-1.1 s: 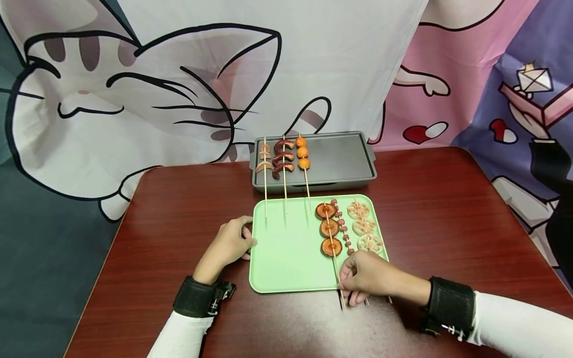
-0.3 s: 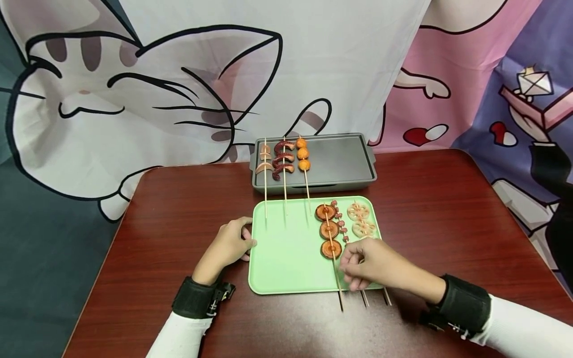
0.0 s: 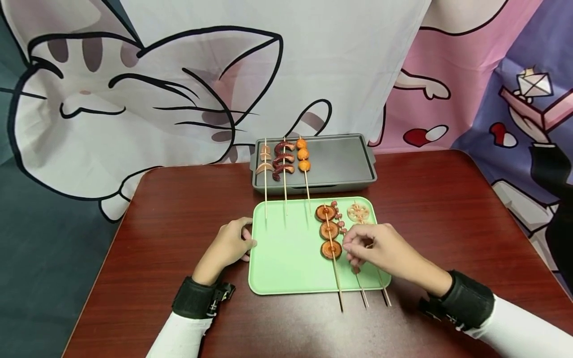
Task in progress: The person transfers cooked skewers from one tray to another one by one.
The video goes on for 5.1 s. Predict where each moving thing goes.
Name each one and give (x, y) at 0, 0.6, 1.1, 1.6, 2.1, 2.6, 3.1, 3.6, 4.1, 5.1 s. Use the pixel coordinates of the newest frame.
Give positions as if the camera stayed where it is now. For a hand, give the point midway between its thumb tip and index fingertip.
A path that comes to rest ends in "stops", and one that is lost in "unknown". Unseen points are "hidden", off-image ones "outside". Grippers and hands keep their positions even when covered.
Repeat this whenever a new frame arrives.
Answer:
right hand: (338, 251) (357, 221) (377, 207) (375, 217) (370, 231) stops

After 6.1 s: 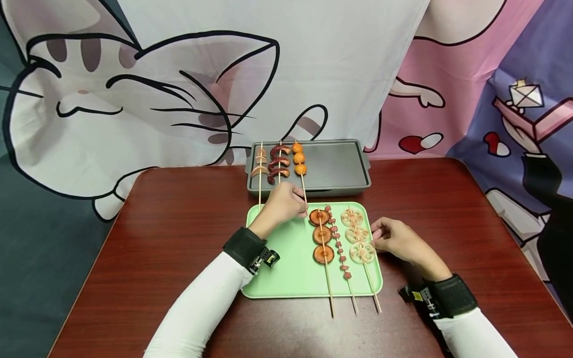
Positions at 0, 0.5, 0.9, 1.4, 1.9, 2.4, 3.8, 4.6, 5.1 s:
skewer of three orange balls: (301, 170) (300, 170) (301, 167) (304, 168) (306, 178) (303, 192) (302, 235) (301, 244) (304, 244)
left hand: (300, 202) (301, 202) (301, 199) (304, 207) (302, 221) (299, 238) (298, 285) stops

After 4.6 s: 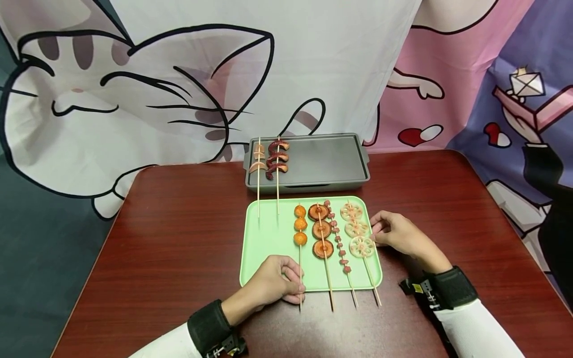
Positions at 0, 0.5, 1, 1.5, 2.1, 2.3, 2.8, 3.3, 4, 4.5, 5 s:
left hand: (297, 284) (297, 285) (299, 283) (287, 262) (256, 229) (248, 217) (251, 190) (268, 188) (275, 196) stops

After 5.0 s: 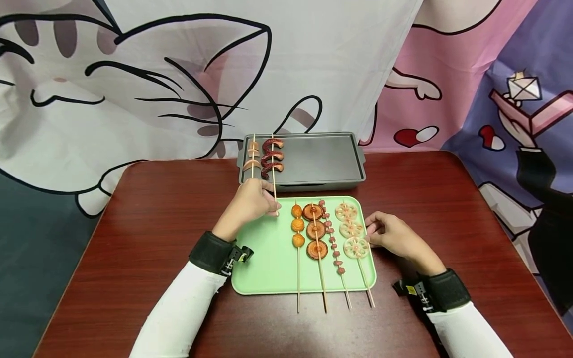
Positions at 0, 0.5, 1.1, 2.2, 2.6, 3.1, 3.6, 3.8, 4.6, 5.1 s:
dark red octopus tentacle skewer: (273, 166) (274, 168) (275, 165) (272, 181) (270, 191) (276, 207) (275, 220) (276, 227) (276, 238) (277, 240)
left hand: (271, 197) (270, 198) (271, 201) (270, 226) (269, 240) (272, 259) (271, 272) (272, 280) (273, 290) (274, 289)

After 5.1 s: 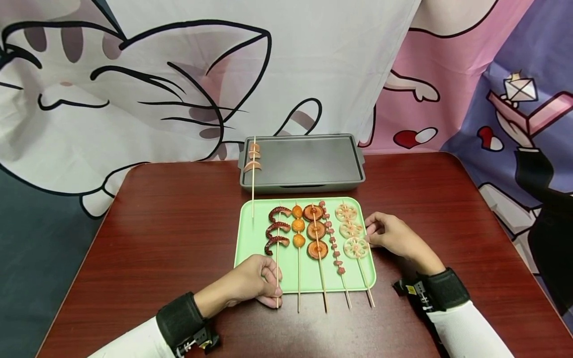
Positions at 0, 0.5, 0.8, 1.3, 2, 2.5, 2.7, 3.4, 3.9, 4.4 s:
left hand: (275, 289) (276, 289) (274, 289) (266, 262) (235, 214) (219, 187) (218, 184) (233, 186) (244, 193) (246, 195)

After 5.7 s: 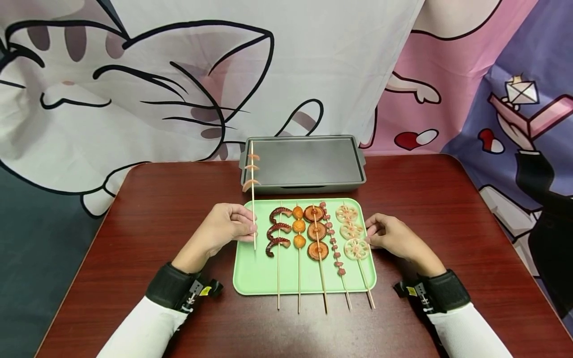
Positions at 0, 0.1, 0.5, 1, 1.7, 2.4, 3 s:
skewer of three small tan slices: (252, 183) (253, 186) (255, 196) (255, 212) (254, 233) (253, 239) (254, 239)
left hand: (248, 225) (248, 228) (247, 240) (246, 260) (242, 281) stops

